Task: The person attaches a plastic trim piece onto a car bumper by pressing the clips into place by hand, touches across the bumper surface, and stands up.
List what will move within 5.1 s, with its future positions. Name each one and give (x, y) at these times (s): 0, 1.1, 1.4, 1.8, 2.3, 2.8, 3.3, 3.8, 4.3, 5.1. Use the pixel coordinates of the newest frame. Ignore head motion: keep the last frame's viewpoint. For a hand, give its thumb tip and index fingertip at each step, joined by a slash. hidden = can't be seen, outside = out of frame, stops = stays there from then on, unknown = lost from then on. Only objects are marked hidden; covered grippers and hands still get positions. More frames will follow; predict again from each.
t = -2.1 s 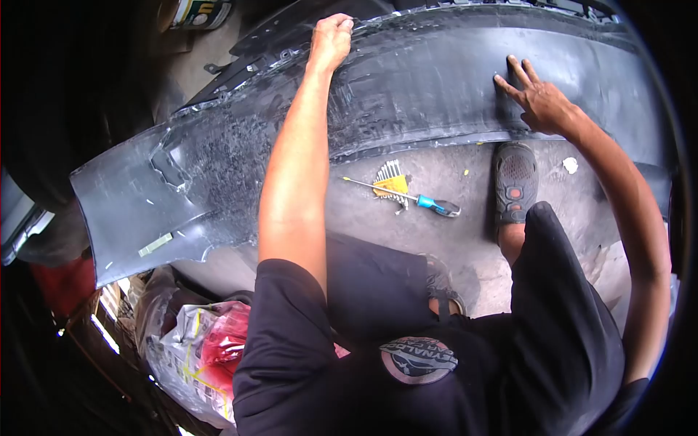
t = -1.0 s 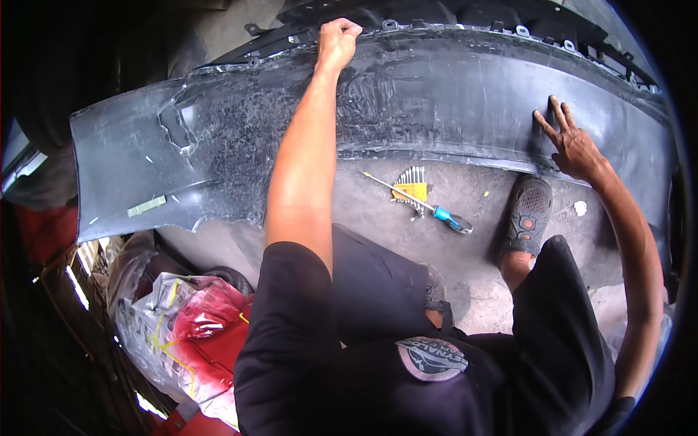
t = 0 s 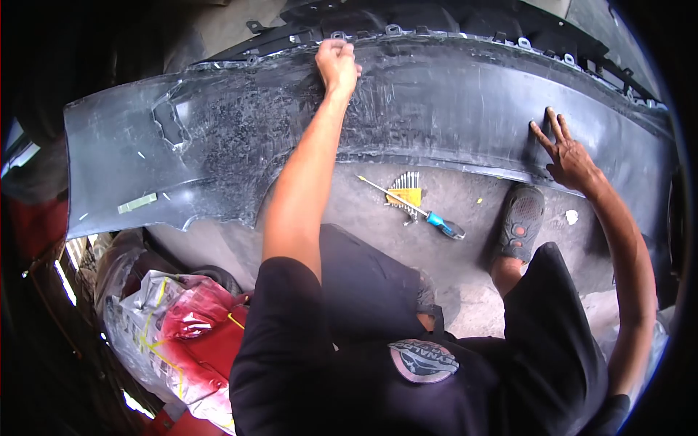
small piece of sandpaper: (347, 46) (348, 58) (341, 57) (331, 56) (320, 56) (308, 52) (309, 51) (314, 47) (314, 50) (302, 49)
left hand: (350, 43)/(350, 45) (362, 55)/(364, 61) (359, 50)/(368, 63) (331, 63)/(326, 55) (319, 54)/(322, 53) (296, 50)/(311, 52) (297, 45)/(313, 52) (306, 46)/(318, 50) (301, 46)/(319, 52) (299, 48)/(304, 59)
right hand: (557, 165)/(535, 123) (350, 55)/(343, 54) (323, 46)/(322, 38) (311, 43)/(316, 41) (312, 42)/(315, 46) (318, 48)/(321, 43) (320, 48)/(322, 44) (319, 56)/(316, 43) (322, 51)/(321, 46) (313, 46)/(309, 43)

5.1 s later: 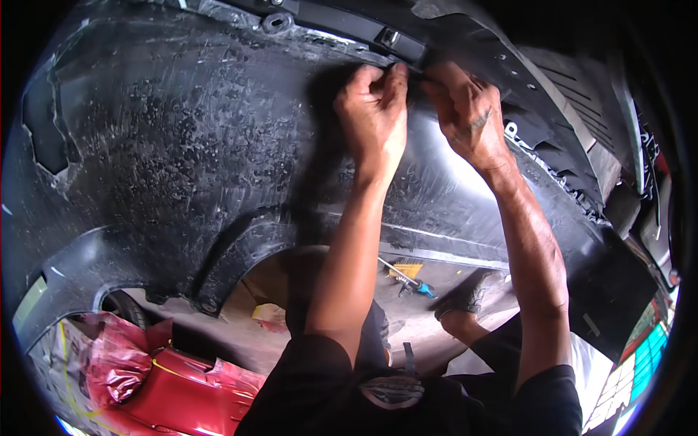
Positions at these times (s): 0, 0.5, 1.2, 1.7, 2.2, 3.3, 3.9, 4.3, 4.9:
small piece of sandpaper: (406, 72) (403, 73) (411, 86) hidden hidden hidden (361, 61) (356, 60) (372, 59)
left hand: (401, 65)/(394, 89) (398, 67)/(398, 80) (409, 81)/(405, 88) (406, 82)/(408, 88) (415, 89)/(414, 91) (367, 68)/(373, 79) (358, 60)/(364, 67) (355, 58)/(358, 69) (368, 57)/(365, 61)
right hand: (431, 86)/(432, 77) (443, 87)/(436, 80) (436, 85)/(430, 75) (432, 85)/(435, 80) (430, 89)/(424, 78) (345, 60)/(342, 52) (230, 24)/(228, 10) (207, 18)/(218, 13) (134, 3)/outside

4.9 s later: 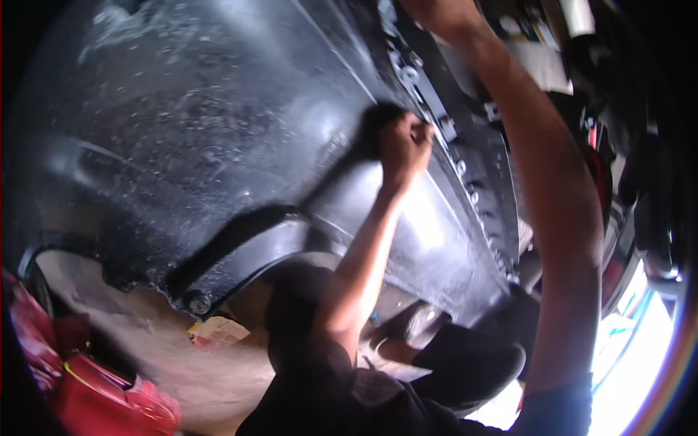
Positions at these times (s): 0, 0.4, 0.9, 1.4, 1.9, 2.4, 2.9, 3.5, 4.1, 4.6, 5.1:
small piece of sandpaper: (430, 129) (430, 129) (456, 150) (452, 148) (460, 154) (454, 152) (486, 221) (482, 216) (489, 240) (488, 238) (497, 249)
left hand: (429, 126)/(423, 128) (435, 128)/(427, 133) (456, 154)/(456, 144) (456, 149)/(452, 147) (463, 159)/(455, 155) (457, 157)/(452, 149) (488, 222)/(488, 215) (484, 218)/(482, 213) (490, 242)/(492, 236) (492, 238)/(490, 233) (498, 250)/(499, 246)
right hand: outside (456, 197)/(455, 186) (430, 276)/(451, 250) (439, 272)/(449, 248) (440, 273)/(449, 248) (439, 270)/(450, 248) (440, 269)/(450, 249) (439, 267)/(449, 248) (465, 304)/(470, 289) (458, 261)/(469, 246) (462, 278)/(466, 264)

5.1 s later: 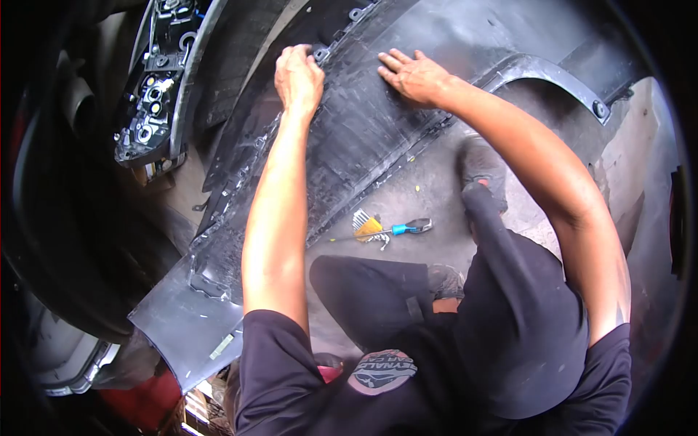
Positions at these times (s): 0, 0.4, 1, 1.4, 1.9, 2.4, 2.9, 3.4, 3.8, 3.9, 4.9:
small piece of sandpaper: (312, 54) (340, 33) (356, 10) outside outside outside outside outside outside outside hidden
left hand: (311, 56)/(309, 50) (339, 31)/(335, 32) (355, 11)/(354, 3) outside outside outside outside outside outside outside (349, 150)/(315, 127)
right hand: (397, 82)/(383, 67) (376, 63)/(368, 49) (388, 62)/(375, 45) (401, 39)/(389, 18) (421, 14)/outside (431, 6)/outside outside outside stops

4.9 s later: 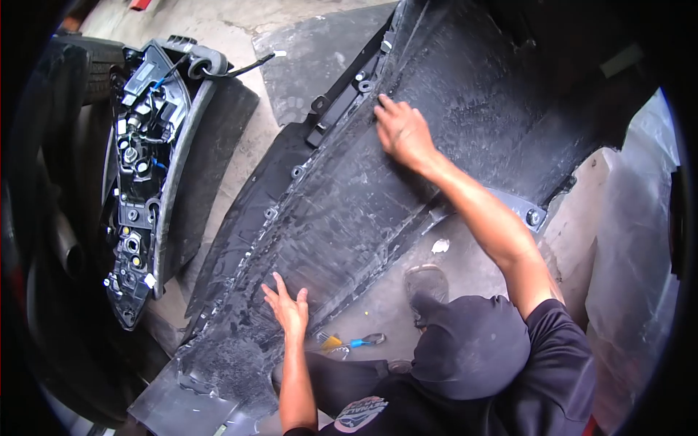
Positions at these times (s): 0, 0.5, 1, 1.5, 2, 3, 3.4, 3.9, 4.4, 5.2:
small piece of sandpaper: hidden hidden hidden hidden hidden hidden hidden (384, 23) (401, 7) (398, 20)
left hand: (304, 292)/(274, 273) (304, 292)/(271, 270) (303, 292)/(271, 269) (302, 292)/(271, 269) (302, 292)/(271, 269) (304, 292)/(271, 271) (310, 261)/(296, 244) (389, 19)/(378, 15) (405, 7)/(404, 16) (407, 20)/(406, 21)
right hand: (384, 129)/(378, 107) (406, 19)/(404, 14) (407, 17)/(405, 16) (394, 15)/(399, 17) (395, 15)/(407, 15) (394, 9)/(393, 10) (413, 83)/(402, 63) (376, 154)/(371, 134) stops

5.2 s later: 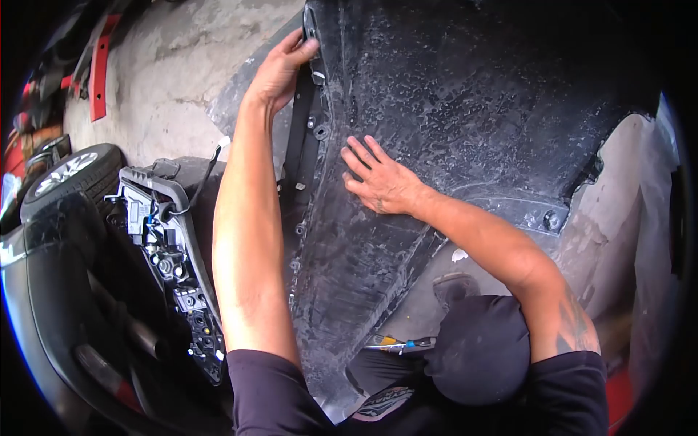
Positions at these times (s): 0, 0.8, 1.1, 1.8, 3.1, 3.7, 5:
small piece of sandpaper: (310, 39) (316, 51) (277, 114) hidden hidden hidden hidden
left hand: (317, 37)/(323, 31) (327, 49)/(324, 40) (326, 121)/(312, 94) (346, 324)/(326, 317) (352, 319)/(330, 314) (313, 351)/(312, 349) (273, 360)/(276, 358)
right hand: (361, 196)/(350, 177) (361, 195)/(348, 177) (360, 196)/(346, 176) (358, 191)/(341, 178) (408, 305)/(386, 298) (364, 434)/(343, 420) (370, 420)/(342, 405)

